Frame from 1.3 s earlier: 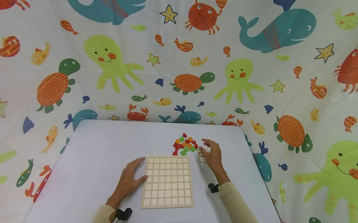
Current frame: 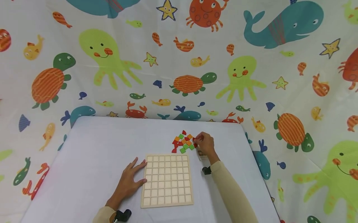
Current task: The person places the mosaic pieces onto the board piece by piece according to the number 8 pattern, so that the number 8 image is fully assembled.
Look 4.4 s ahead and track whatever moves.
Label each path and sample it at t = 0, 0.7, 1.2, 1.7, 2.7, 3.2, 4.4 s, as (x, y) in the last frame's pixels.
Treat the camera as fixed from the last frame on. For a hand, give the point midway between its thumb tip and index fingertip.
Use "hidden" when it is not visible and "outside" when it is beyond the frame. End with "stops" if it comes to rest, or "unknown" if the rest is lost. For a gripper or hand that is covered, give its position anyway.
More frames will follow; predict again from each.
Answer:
red quarter-circle mosaic piece: (195, 140) (183, 153) (167, 162) (162, 164) stops
right hand: (192, 139) (180, 152) (164, 160) (159, 162) (158, 163) (159, 162) (200, 153)

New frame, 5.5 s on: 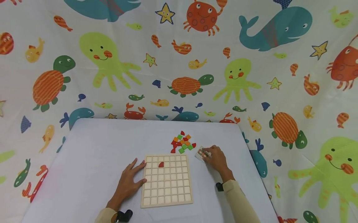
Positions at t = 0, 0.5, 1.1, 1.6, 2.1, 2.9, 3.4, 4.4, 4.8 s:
orange square mosaic piece: (189, 137) (189, 137) (189, 137) (189, 137) (188, 138) (190, 137) (181, 148) (167, 163) (166, 165)
right hand: (200, 155) (199, 155) (198, 150) (188, 138) (184, 138) (187, 137) (178, 148) (164, 163) (164, 164)

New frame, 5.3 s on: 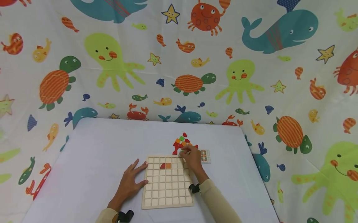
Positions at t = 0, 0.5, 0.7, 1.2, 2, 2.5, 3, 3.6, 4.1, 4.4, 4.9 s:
red quarter-circle mosaic piece: (187, 141) (187, 141) (187, 141) (187, 144) (176, 163) (175, 165) stops
right hand: (177, 152) (185, 140) (184, 141) (185, 142) (175, 164) (173, 165) (173, 166) (184, 155) (191, 150) stops

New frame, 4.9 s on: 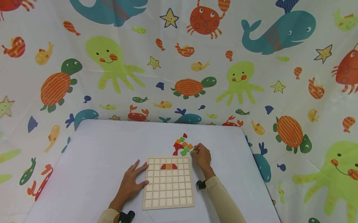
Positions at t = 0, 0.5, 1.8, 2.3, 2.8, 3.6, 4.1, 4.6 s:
green square mosaic piece: (192, 152) (185, 156) (162, 173) stops
right hand: (190, 152) (183, 157) (159, 172) (160, 172) (162, 172) (179, 156) (184, 149) (183, 150)

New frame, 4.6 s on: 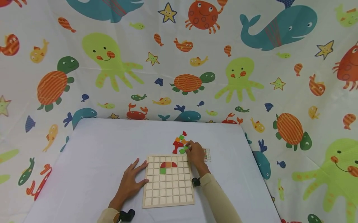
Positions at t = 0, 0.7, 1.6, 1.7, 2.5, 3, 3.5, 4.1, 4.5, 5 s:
green square mosaic piece: (186, 149) (182, 158) (174, 169) stops
red quarter-circle mosaic piece: (196, 145) (196, 145) (196, 145) (196, 145) (196, 145) (196, 145) (196, 144) (189, 148) (176, 160) (164, 175)
right hand: (183, 148) (180, 158) (172, 169) (172, 170) (176, 164) (191, 149) (193, 145) (188, 147) (173, 161) (162, 176)

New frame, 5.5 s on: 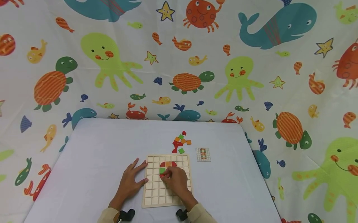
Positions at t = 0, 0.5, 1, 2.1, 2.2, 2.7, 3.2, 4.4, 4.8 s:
orange square mosaic piece: (189, 142) (189, 142) (189, 142) (189, 143) (189, 143) (186, 151) (173, 173) (168, 177) (168, 177)
right hand: (159, 177) (162, 175) (179, 155) (186, 143) (186, 143) (182, 150) (170, 172) (167, 171) (177, 149)

